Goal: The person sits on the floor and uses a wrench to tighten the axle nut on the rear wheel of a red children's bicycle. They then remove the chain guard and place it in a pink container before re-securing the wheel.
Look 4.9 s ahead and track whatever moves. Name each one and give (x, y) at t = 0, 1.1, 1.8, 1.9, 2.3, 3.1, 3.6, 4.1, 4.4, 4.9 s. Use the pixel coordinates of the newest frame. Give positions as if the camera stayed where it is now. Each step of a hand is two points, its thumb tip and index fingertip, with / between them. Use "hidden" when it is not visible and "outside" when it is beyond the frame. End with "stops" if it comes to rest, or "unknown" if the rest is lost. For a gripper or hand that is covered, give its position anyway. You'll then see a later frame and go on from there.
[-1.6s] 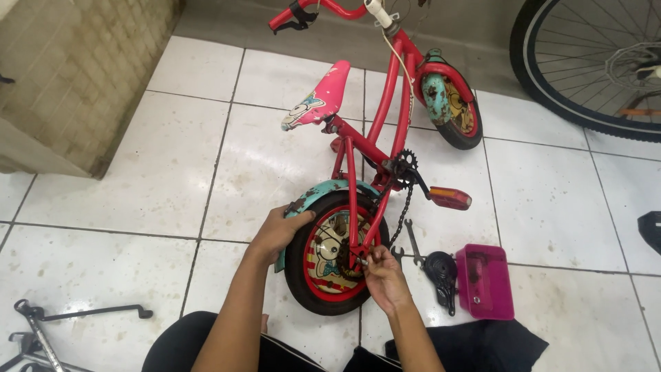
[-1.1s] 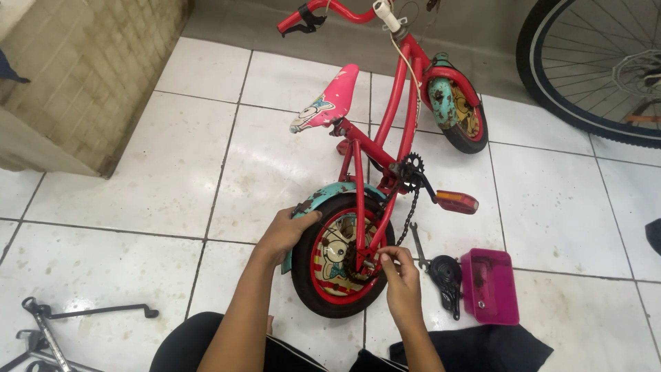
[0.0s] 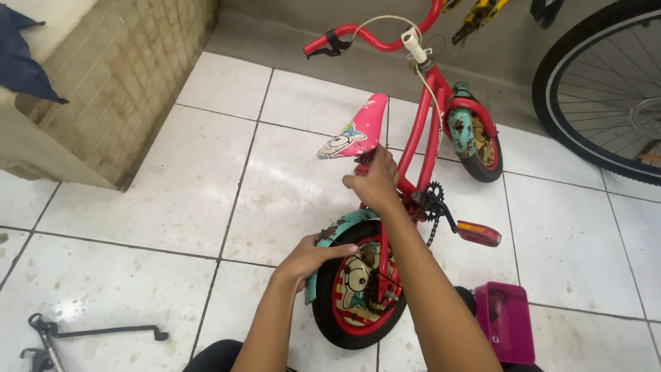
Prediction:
red children's bicycle: (398, 181) (401, 176) (391, 168) (390, 170) (388, 165) (393, 181) stops
left hand: (364, 249)/(343, 242) (370, 276)/(348, 259) (392, 298)/(362, 255) (406, 303)/(370, 262) (436, 328)/(392, 265) (361, 284)/(375, 280) (363, 279)/(369, 283) (365, 284)/(368, 272) (427, 315)/(437, 284) (436, 320)/(431, 276)
right hand: (347, 184)/(370, 147) (366, 158)/(378, 145) (409, 165)/(415, 161) (419, 163)/(424, 160) (440, 163)/(440, 164) (449, 178)/(442, 176) (446, 176)/(436, 176) (456, 231)/(451, 231) (449, 299)/(449, 285) (412, 304)/(419, 297)

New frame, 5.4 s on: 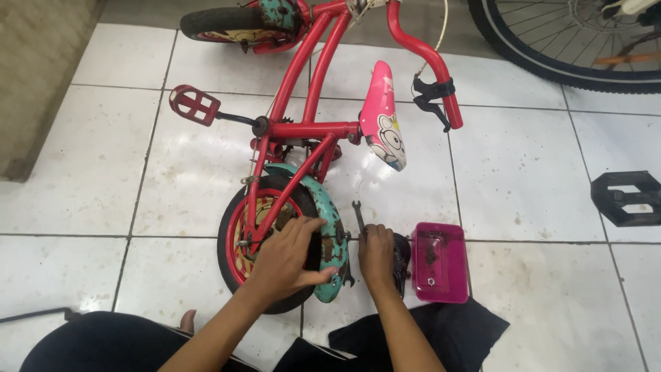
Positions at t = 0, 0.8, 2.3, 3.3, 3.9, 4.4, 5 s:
grey open-end wrench: (359, 219) (359, 219) (359, 219) (359, 219) (359, 219) (359, 219) (358, 233)
small dark open-end wrench: (348, 271) (338, 265) (241, 264) (317, 243) (353, 232) (349, 220) hidden
left hand: (337, 267)/(324, 222) (234, 253)/(235, 243) (219, 253)/(228, 253) (231, 242)/(227, 241) (351, 266)/(356, 216) (355, 262)/(357, 221) (356, 263)/(356, 221)
right hand: (363, 238)/(366, 231) (344, 255)/(346, 249) (258, 263)/(268, 254) (327, 257)/(326, 238) (355, 241)/(358, 230) (356, 240)/(356, 231) (362, 241)/(362, 232)

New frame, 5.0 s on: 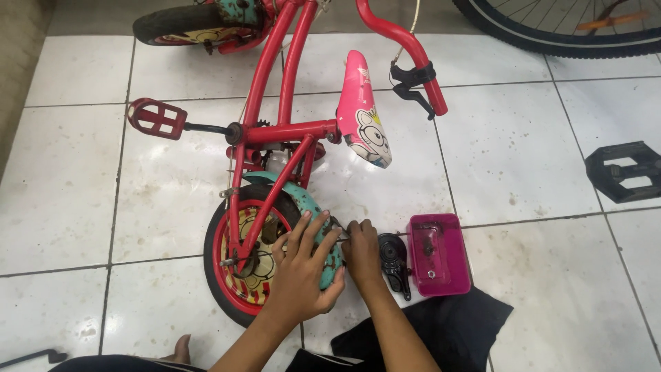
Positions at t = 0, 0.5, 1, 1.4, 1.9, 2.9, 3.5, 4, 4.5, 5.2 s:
long dark offset ring wrench: (29, 356) (29, 356) (29, 356) (29, 356) (29, 356) (29, 356) (29, 356) (29, 356) (10, 359) (90, 295)
bunch of silver ring wrenches: outside outside outside outside outside outside hidden hidden hidden (74, 298)
grey open-end wrench: (345, 236) (378, 220) (253, 266) (241, 271) (253, 272) (337, 243) (344, 249) (342, 268) hidden hidden
left hand: (342, 272)/(337, 229) (324, 258)/(323, 213) (232, 256)/(244, 259) (220, 261)/(218, 262) (221, 270)/(226, 270) (233, 268)/(225, 262) (286, 274)/(300, 253) (180, 292)/(186, 249) outside (105, 298)/(75, 275)
right hand: (350, 244)/(349, 234) (374, 225)/(382, 213) (285, 264)/(284, 260) (263, 275)/(259, 283) (266, 274)/(267, 276) (341, 248)/(337, 244) (344, 259)/(346, 250) (360, 254)/(360, 235) (226, 320)/(206, 277) (214, 293)/(217, 267)

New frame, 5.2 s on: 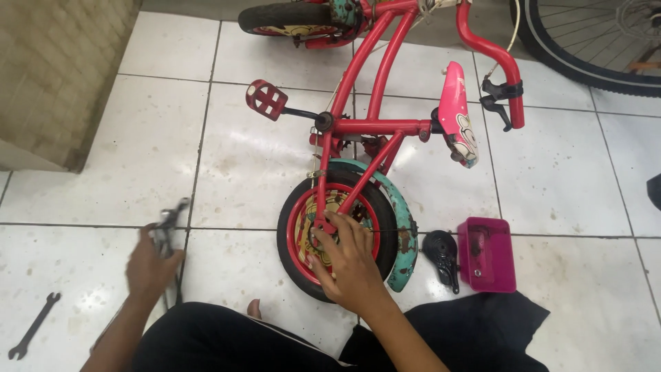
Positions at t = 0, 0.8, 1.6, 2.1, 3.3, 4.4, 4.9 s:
long dark offset ring wrench: (176, 248) (273, 218) (276, 208) (289, 211) (401, 203) (382, 225) (381, 218)
bunch of silver ring wrenches: (165, 248) (259, 217) (233, 249) (231, 224) (249, 220) stops
left hand: (179, 254)/(154, 229) (254, 217)/(255, 199) (273, 214)/(263, 195) (266, 198)/(269, 169) (354, 225)/(376, 220) (310, 242)/(305, 235) (324, 234)/(323, 230)
right hand: (312, 256)/(314, 233) (299, 250)/(295, 231) (260, 196)/(274, 188) (292, 196)/(286, 184) (416, 200)/(411, 196) (370, 229)/(370, 223) (366, 224)/(370, 221)

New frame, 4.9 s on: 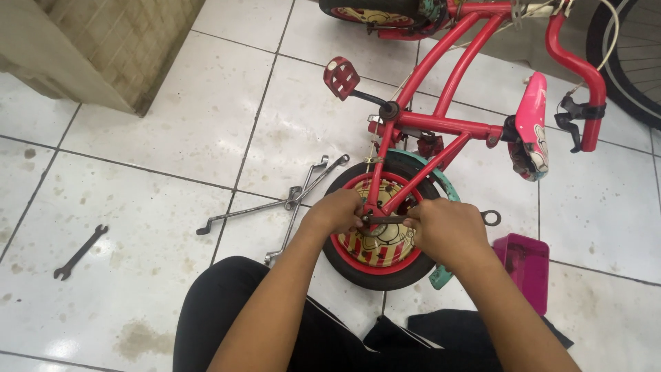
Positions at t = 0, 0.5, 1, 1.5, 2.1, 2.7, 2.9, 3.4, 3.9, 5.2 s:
long dark offset ring wrench: (429, 219) (426, 201) (429, 197) (418, 253) (346, 278) (344, 279) (344, 277) (329, 250) (305, 226) (416, 225)
left hand: (359, 227)/(357, 223) (363, 228)/(362, 214) (366, 229)/(363, 214) (361, 233)/(360, 219) (350, 221)/(354, 229) (366, 241)/(368, 220) (363, 242)/(365, 217) (368, 201)/(362, 186) (350, 224)/(351, 208) (370, 183)/(375, 191)
right hand: (412, 222)/(413, 220) (415, 212)/(417, 210) (420, 207)/(416, 205) (408, 252)/(415, 263) (342, 262)/(339, 278) (343, 261)/(332, 272) (342, 258)/(330, 266) (326, 241)/(316, 246) (321, 218)/(314, 206) (406, 225)/(393, 227)

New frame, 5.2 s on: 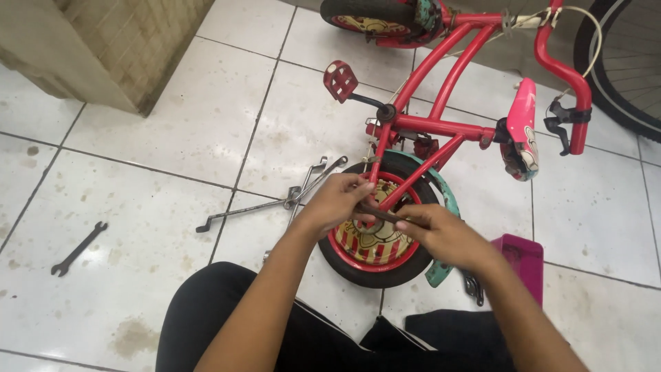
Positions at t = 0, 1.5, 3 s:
long dark offset ring wrench: (413, 224) (418, 194) (393, 280)
left hand: (369, 184)/(373, 191) (359, 222)/(356, 222) (361, 214)/(358, 223)
right hand: (403, 224)/(390, 226) (404, 207)/(408, 209) (382, 264)/(381, 267)

